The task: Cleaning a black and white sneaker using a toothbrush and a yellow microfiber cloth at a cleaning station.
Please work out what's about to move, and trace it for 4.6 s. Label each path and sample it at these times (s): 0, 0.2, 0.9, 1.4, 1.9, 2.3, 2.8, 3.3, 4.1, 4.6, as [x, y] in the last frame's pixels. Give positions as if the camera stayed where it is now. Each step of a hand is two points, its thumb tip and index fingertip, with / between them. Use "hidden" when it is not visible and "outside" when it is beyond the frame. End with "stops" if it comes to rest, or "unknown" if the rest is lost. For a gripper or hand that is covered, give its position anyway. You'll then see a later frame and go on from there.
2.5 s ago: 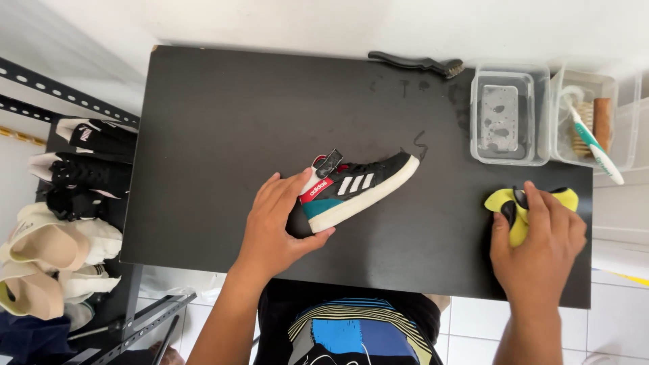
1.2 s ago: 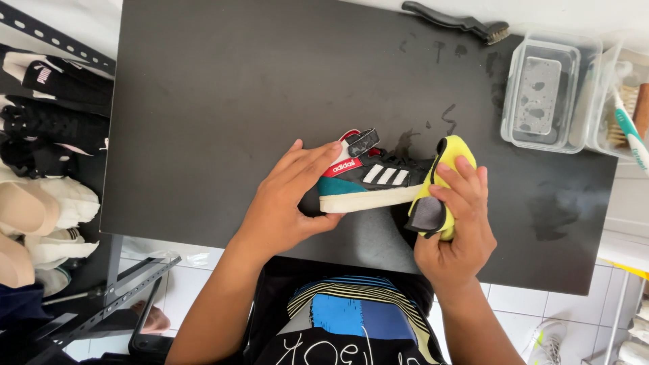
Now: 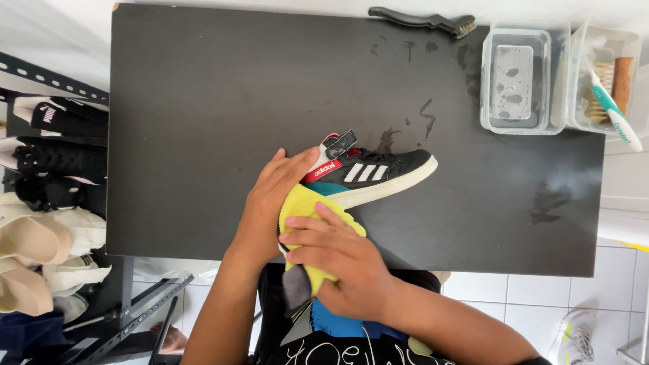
black and white high-top sneaker: [365, 175] [364, 179] [378, 210] [363, 209] [372, 217] [376, 217] [379, 208] stops
yellow microfiber cloth: [312, 238] [381, 252] [413, 299] [473, 208] [454, 260] [450, 247] [489, 235] [476, 255] [445, 219] [448, 216]
left hand: [305, 198]/[316, 154] [337, 219]/[314, 158] [393, 277]/[359, 204] [356, 249]/[317, 198] [370, 286]/[342, 211] [382, 279]/[359, 213] [381, 271]/[360, 209] [388, 266]/[374, 215] [394, 256]/[384, 213] [392, 255]/[381, 214]
right hand: [328, 259]/[291, 262] [411, 263]/[386, 229] [416, 317]/[418, 320] [462, 200]/[467, 200] [467, 283]/[445, 249] [447, 251]/[444, 237] [461, 223]/[476, 209] [419, 238]/[427, 231] [393, 241]/[412, 215] [402, 237]/[412, 213]

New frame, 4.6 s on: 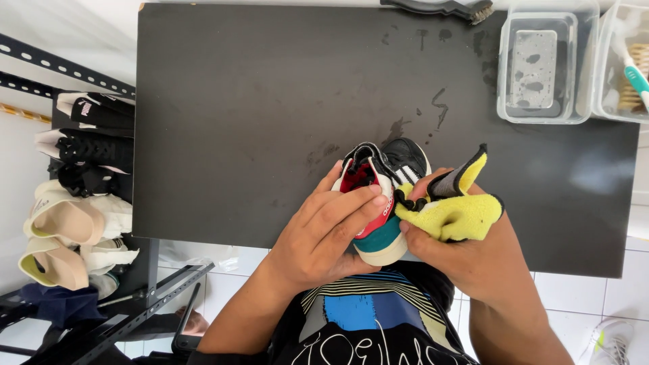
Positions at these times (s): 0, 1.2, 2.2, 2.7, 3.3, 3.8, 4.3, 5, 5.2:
yellow microfiber cloth: [452, 207] [453, 206] [452, 204] [438, 222] [462, 285] [426, 275] [438, 246] [441, 244] [430, 265]
right hand: [406, 227]/[416, 204] [406, 218]/[419, 197] [403, 210]/[419, 190] [430, 204]/[420, 194] [431, 255]/[427, 239] [400, 250]/[391, 233] [403, 235]/[403, 212] [447, 220]/[424, 222] [419, 282]/[405, 248]

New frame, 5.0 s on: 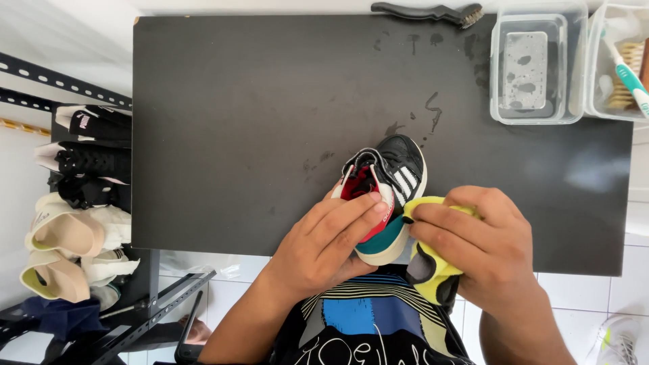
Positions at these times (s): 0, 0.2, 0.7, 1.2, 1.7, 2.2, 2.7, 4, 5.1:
black and white high-top sneaker: [384, 193] [384, 192] [384, 195] [381, 194] [385, 196] [361, 187] [347, 185] [362, 186] [366, 192]
yellow microfiber cloth: [434, 248] [423, 270] [441, 228] [445, 232] [471, 245] [479, 207] [405, 204] [400, 227] [412, 216]
left hand: [391, 247]/[382, 209] [385, 250]/[379, 209] [386, 242]/[379, 210] [380, 237]/[369, 203] [386, 247]/[374, 204] [346, 235]/[319, 182] [342, 236]/[311, 173] [354, 218]/[326, 177] [353, 212]/[351, 198]
right hand: [440, 225]/[417, 227] [412, 288]/[399, 254] [444, 199]/[424, 203] [445, 209]/[427, 207] [444, 215]/[444, 205] [463, 187]/[471, 172] [385, 203]/[383, 173] [390, 220]/[382, 208] [401, 210]/[389, 199]

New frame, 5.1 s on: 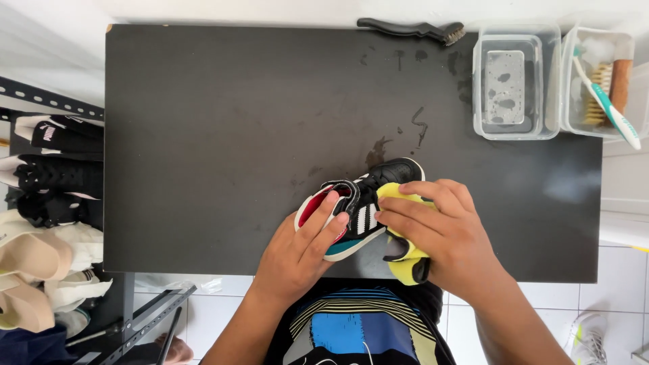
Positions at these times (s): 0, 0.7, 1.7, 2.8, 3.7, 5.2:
black and white high-top sneaker: [357, 208] [371, 210] stops
yellow microfiber cloth: [405, 233] [486, 219] [423, 207] [441, 252] [453, 221] [465, 224]
left hand: [344, 228]/[343, 215] [362, 249]/[340, 227] [359, 246]/[341, 238] [347, 250]/[337, 215] [346, 250]/[332, 211] [345, 248]/[335, 210]
right hand: [393, 228]/[381, 216] [462, 203]/[460, 192] [408, 191]/[416, 193] [417, 253]/[413, 240] [416, 226]/[432, 201] [447, 216]/[446, 195]

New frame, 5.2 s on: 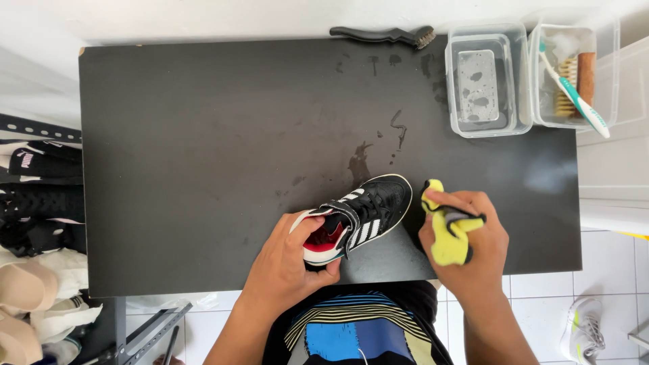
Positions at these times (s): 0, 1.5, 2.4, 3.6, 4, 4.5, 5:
yellow microfiber cloth: [448, 223] [425, 257] [404, 225] [379, 295] [446, 215] [446, 192] [435, 226]
left hand: [333, 255]/[319, 218] [333, 253]/[318, 218] [333, 256]/[327, 232] [356, 289]/[297, 195] [353, 263]/[297, 189] [353, 260]/[294, 187] [362, 268]/[288, 198]
right hand: [431, 216]/[427, 195] [409, 258]/[403, 237] [430, 210]/[388, 190] [362, 281]/[356, 263] [426, 204]/[426, 186] [434, 193]/[430, 175] [420, 214]/[420, 194]

